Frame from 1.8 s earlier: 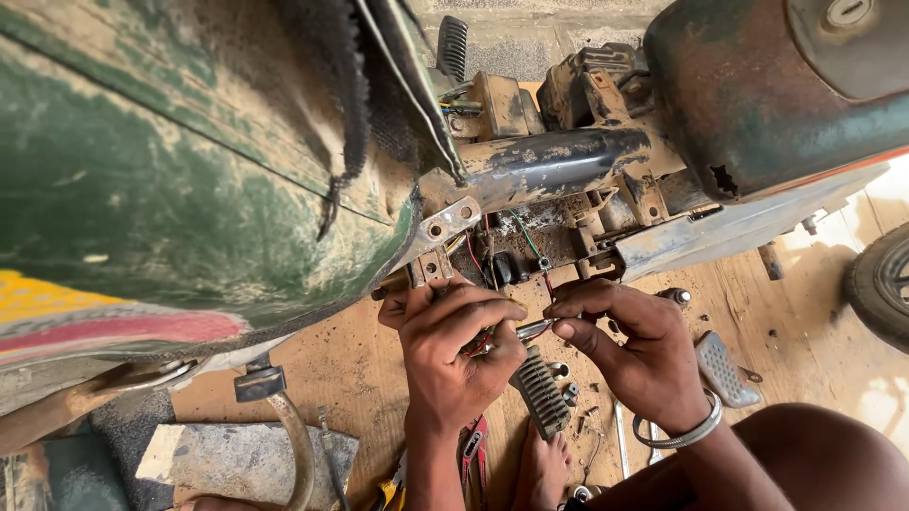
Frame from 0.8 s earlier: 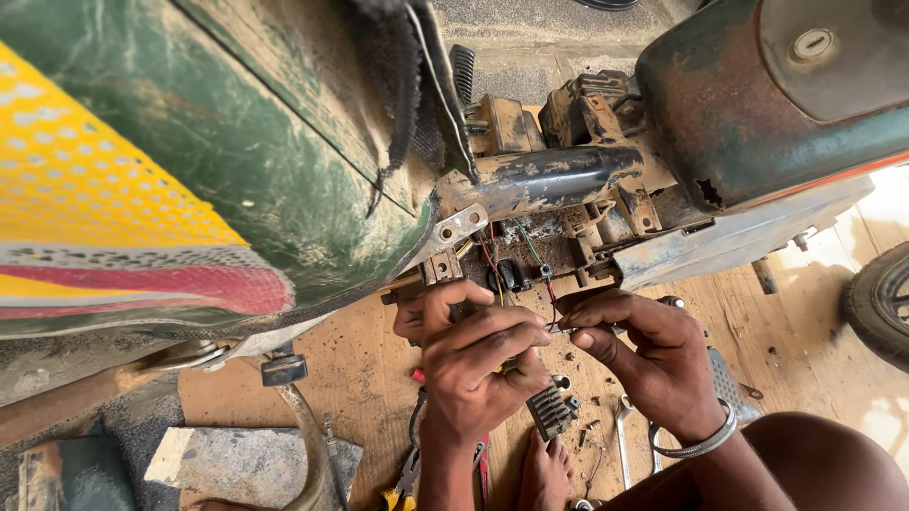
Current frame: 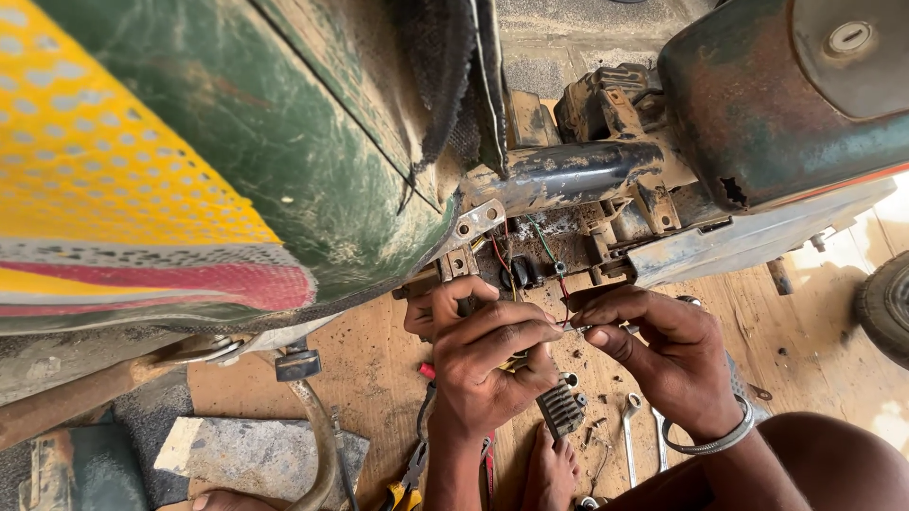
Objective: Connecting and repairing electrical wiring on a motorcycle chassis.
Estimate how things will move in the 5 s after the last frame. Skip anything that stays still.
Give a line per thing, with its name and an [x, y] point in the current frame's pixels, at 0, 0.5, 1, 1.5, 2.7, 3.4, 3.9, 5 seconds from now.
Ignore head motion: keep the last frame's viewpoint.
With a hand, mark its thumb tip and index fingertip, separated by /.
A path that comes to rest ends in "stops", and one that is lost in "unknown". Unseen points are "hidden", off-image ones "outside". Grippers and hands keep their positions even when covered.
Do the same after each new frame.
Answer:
bunch of thin colored electrical wires: [562, 325] [556, 326] [559, 321] [556, 323] [545, 312] stops
left hand: [542, 334]/[555, 329] [521, 324]/[522, 289] [544, 326]/[548, 310] [524, 319]/[528, 295] [525, 315]/[525, 303] [523, 318]/[519, 305] [525, 319]/[518, 309] [527, 310]/[527, 299]
right hand: [591, 337]/[592, 324] [592, 337]/[591, 326] [594, 339]/[590, 323] [582, 335]/[579, 319] [560, 321]/[560, 305] [561, 322]/[560, 304] [561, 323]/[559, 306] [564, 317]/[566, 297]

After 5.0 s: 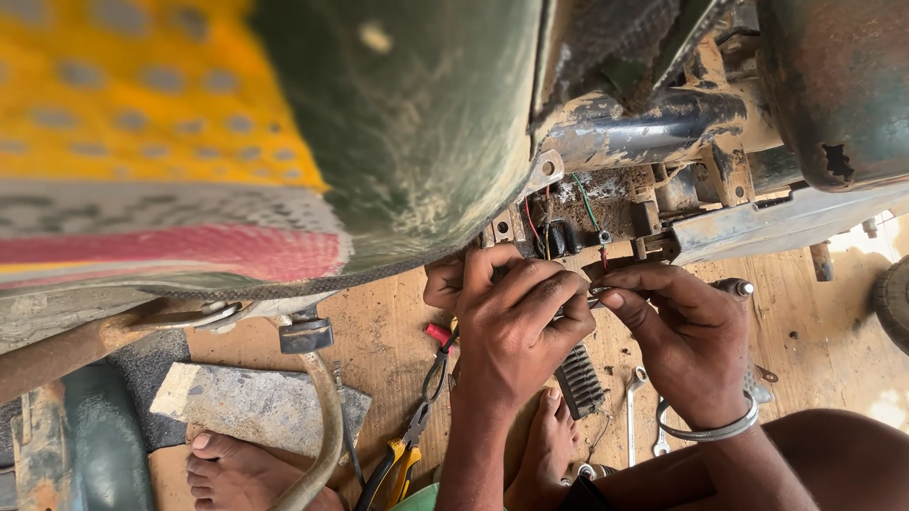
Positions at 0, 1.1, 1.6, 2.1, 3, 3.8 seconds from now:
bunch of thin colored electrical wires: [591, 292] [597, 290] [597, 286] [600, 289] [601, 286] [583, 314]
left hand: [573, 290]/[578, 278] [584, 293]/[583, 278] [568, 287]/[583, 274] [573, 288]/[591, 269] [592, 296]/[584, 282] [573, 306]/[560, 299]
right hand: [609, 300]/[613, 278] [608, 290]/[619, 271] [613, 284]/[625, 271] [618, 291]/[626, 274] [627, 294]/[627, 277] [647, 408]/[637, 400]

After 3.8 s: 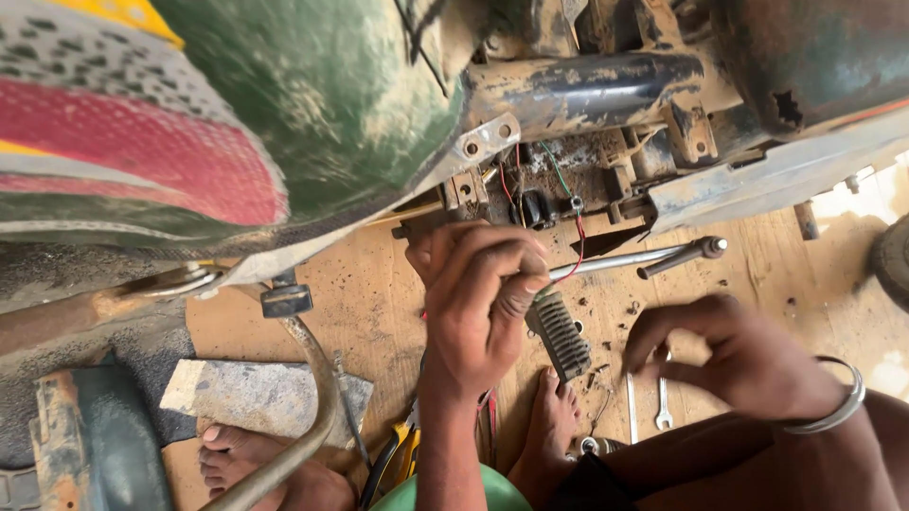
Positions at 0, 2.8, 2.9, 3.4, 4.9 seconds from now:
yellow and black handled pliers: [403, 440] hidden [564, 450] [524, 325] [539, 324]
bunch of thin colored electrical wires: [557, 278] [505, 295] [509, 296] [479, 284] [483, 300]
left hand: [546, 271]/[535, 266] [449, 268]/[449, 269] [454, 269]/[454, 270] [447, 276]/[454, 278] [458, 293]/[459, 290]

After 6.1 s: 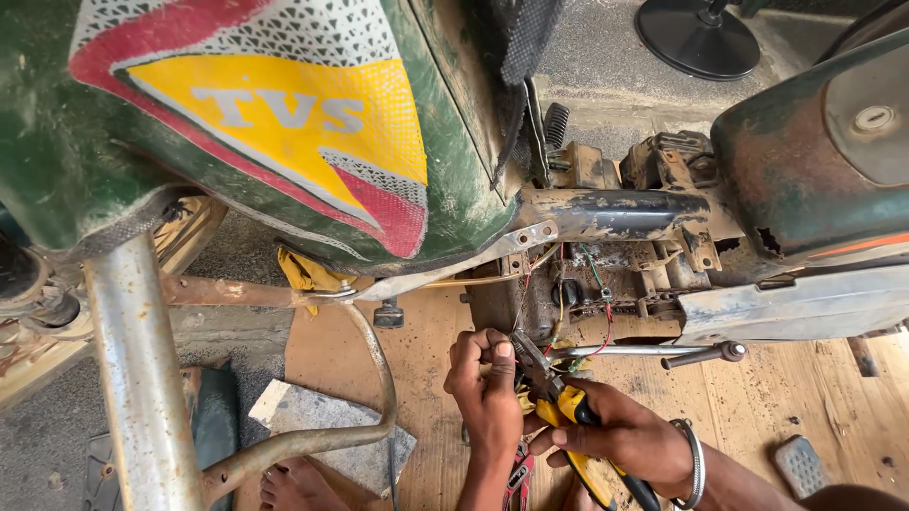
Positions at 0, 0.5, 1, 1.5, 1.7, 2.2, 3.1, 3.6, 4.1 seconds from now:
yellow and black handled pliers: [561, 405] [573, 411] [590, 404] [609, 373] [606, 373] [612, 443] [601, 407] [602, 406] [548, 484]
bunch of thin colored electrical wires: [517, 338] [524, 342] [554, 335] [553, 336] [549, 337] [531, 336] [551, 332] stops
left hand: [505, 343]/[505, 346] [502, 338]/[509, 350] [556, 321]/[549, 318] [553, 313]/[553, 315] [550, 314]/[552, 317] [532, 310]/[534, 311] [552, 309]/[552, 311] [551, 309]/[553, 311] [546, 305]/[550, 304]
right hand: [558, 442]/[527, 408] [557, 436]/[552, 396] [584, 425]/[591, 377] [638, 392]/[634, 345] [642, 379]/[629, 338] [630, 466]/[601, 406] [593, 444]/[594, 377] [593, 448]/[591, 389] [561, 491]/[552, 445]

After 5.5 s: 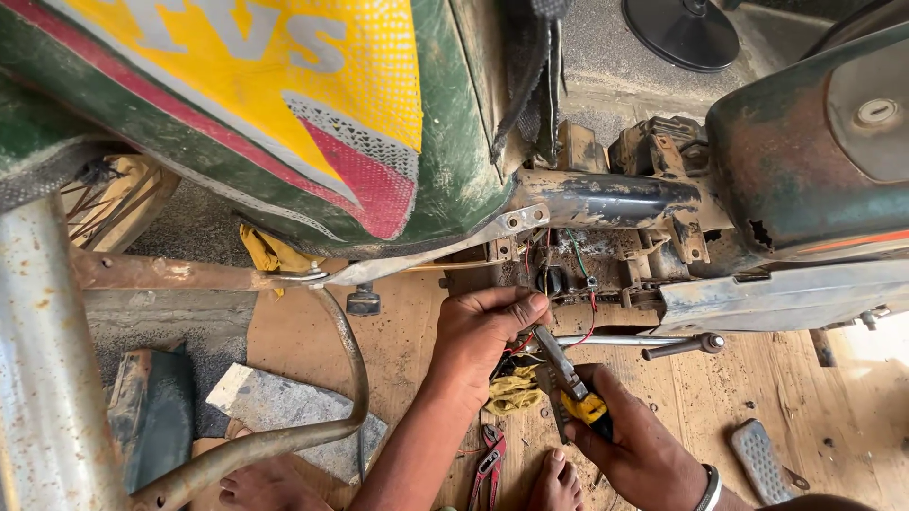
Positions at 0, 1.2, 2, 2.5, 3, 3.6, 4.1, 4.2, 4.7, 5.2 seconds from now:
yellow and black handled pliers: [579, 400] [464, 438] [450, 459] stops
left hand: [543, 303]/[542, 300] [539, 288]/[538, 286] [539, 279]/[537, 280] [545, 273]/[543, 277] [542, 269]/[540, 272] [536, 265]/[534, 270] [537, 268]/[533, 271] [533, 265]/[529, 269] [530, 259]/[527, 263] [531, 260]/[529, 256]
right hand: [565, 432]/[565, 378] [447, 479]/[450, 460] [467, 432]/[467, 430] [473, 456]/[501, 467] [528, 421]/[530, 414] [528, 421]/[531, 422] [533, 424]/[536, 425] [537, 425]/[538, 425] [550, 432]/[553, 422] [557, 430]/[576, 435]

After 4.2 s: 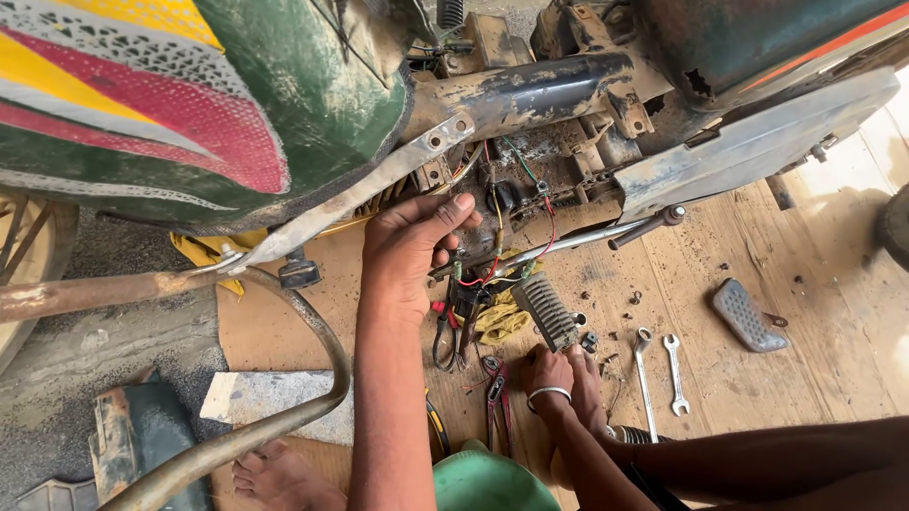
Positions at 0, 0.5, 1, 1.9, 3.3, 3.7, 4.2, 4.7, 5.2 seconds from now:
bunch of thin colored electrical wires: [486, 248] [481, 247] [483, 246] [527, 233] [526, 231] [530, 223] [529, 231] stops
left hand: [467, 201]/[466, 206] [461, 195]/[460, 200] [463, 196]/[460, 192] [515, 204]/[519, 196] [510, 221]/[515, 221] [515, 223]/[515, 222] [521, 230]/[523, 229] stops
right hand: [532, 357]/[533, 357] [548, 360]/[548, 349] [551, 356]/[570, 356] [582, 268]/[599, 241] [542, 243]/[542, 231] [538, 228]/[547, 217] [542, 233]/[549, 224] [544, 245]/[550, 230] [539, 239]/[546, 234]

